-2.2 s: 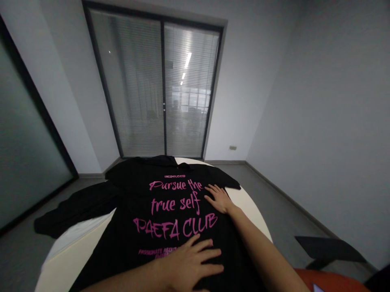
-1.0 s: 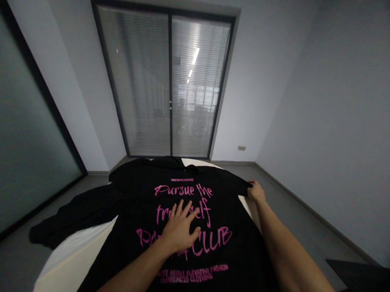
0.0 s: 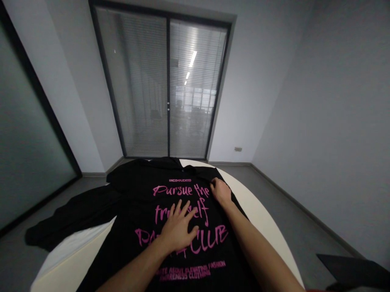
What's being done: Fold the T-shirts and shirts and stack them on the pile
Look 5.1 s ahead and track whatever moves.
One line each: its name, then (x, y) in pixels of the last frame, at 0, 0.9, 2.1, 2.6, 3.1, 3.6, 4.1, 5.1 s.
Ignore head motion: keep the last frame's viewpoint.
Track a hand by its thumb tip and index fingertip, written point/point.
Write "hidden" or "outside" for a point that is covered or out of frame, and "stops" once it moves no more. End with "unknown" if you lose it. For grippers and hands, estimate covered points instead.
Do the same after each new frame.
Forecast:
left hand: (198, 228)/(197, 209) (197, 226)/(198, 207) (197, 225)/(196, 206) (200, 226)/(200, 215) (208, 243)/(207, 223) outside/(239, 267) outside outside
right hand: (212, 184)/(212, 184) (198, 172)/(194, 165) (210, 185)/(212, 181) (228, 190)/(231, 191) stops

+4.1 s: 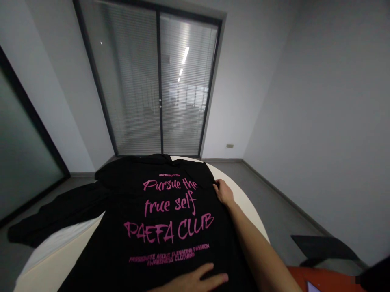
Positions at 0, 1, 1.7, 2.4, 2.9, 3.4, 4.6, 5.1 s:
black T-shirt with pink lettering: (170, 222) (169, 223) (169, 223) (170, 221) (170, 221) (170, 221) (167, 226) (165, 229)
left hand: outside (212, 286)/(228, 271) outside outside outside/(225, 266) (191, 230)/(194, 213) (184, 190)/(185, 190) (180, 199)/(181, 185)
right hand: (215, 184)/(216, 182) (216, 185)/(215, 183) (215, 185)/(215, 183) (216, 187)/(213, 184) (214, 182)/(219, 183) (207, 177)/(210, 177) (206, 258)/(201, 235) outside

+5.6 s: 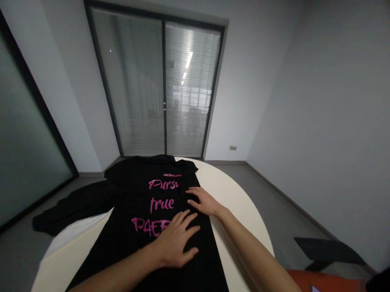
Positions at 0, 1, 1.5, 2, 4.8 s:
left hand: (193, 250)/(201, 227) (205, 267)/(218, 248) (191, 220)/(195, 204) (191, 217)/(189, 199) (135, 150)/(134, 149)
right hand: (190, 201)/(187, 193) (208, 185)/(206, 179) (200, 163)/(203, 165) (190, 169)/(191, 166) (191, 178)/(195, 174)

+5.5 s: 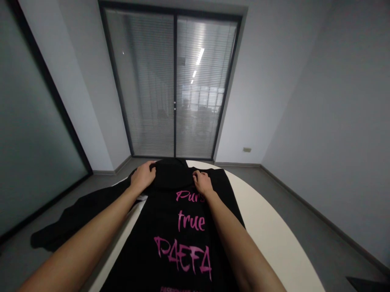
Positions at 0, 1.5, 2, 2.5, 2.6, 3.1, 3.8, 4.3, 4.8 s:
black T-shirt with pink lettering: (183, 235) (181, 236) (181, 236) (181, 234) (181, 234) (181, 234) (183, 239) (184, 241) (187, 242)
left hand: (154, 168)/(155, 164) (175, 174)/(179, 169) (149, 200)/(153, 188) (145, 197)/(149, 192) (146, 196)/(149, 193) (146, 196)/(146, 196) (151, 194)/(152, 192) (159, 191)/(164, 187) (176, 205)/(184, 204)
right hand: (195, 176)/(193, 174) (184, 167)/(180, 172) (169, 172)/(173, 172) (170, 159)/(169, 156) (170, 161)/(169, 155) (177, 165)/(178, 156) (182, 191)/(187, 185) (193, 198)/(192, 190) (172, 180)/(176, 178)

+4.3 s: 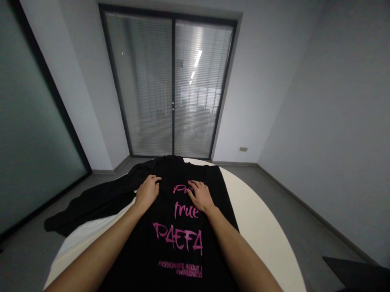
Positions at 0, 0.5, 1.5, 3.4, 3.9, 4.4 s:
black T-shirt with pink lettering: (180, 226) (182, 226) (194, 228) hidden (201, 233) (201, 228)
left hand: (158, 183)/(162, 180) (172, 194)/(180, 194) (188, 243)/(195, 228) unknown
right hand: (188, 189)/(187, 183) (169, 174)/(173, 172) (195, 181)/(197, 170) (198, 192)/(195, 190) (207, 183)/(211, 180) (222, 184)/(221, 178)

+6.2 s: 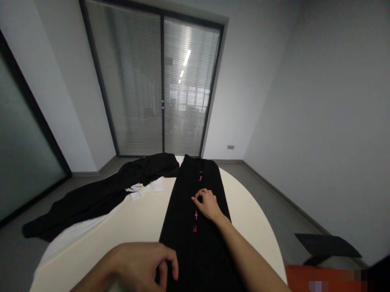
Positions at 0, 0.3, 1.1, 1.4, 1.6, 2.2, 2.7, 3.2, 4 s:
left hand: outside/(179, 282) (174, 240)/(178, 230) (170, 217)/(176, 218) (170, 215)/(176, 214) (172, 226)/(180, 215) (185, 279)/(191, 273) outside outside (191, 276)/(197, 278)
right hand: (192, 197)/(196, 199) (194, 193)/(195, 195) outside/(144, 288) outside outside (203, 228)/(195, 227) (203, 217)/(197, 214) (204, 217)/(200, 217) (197, 204)/(192, 200)

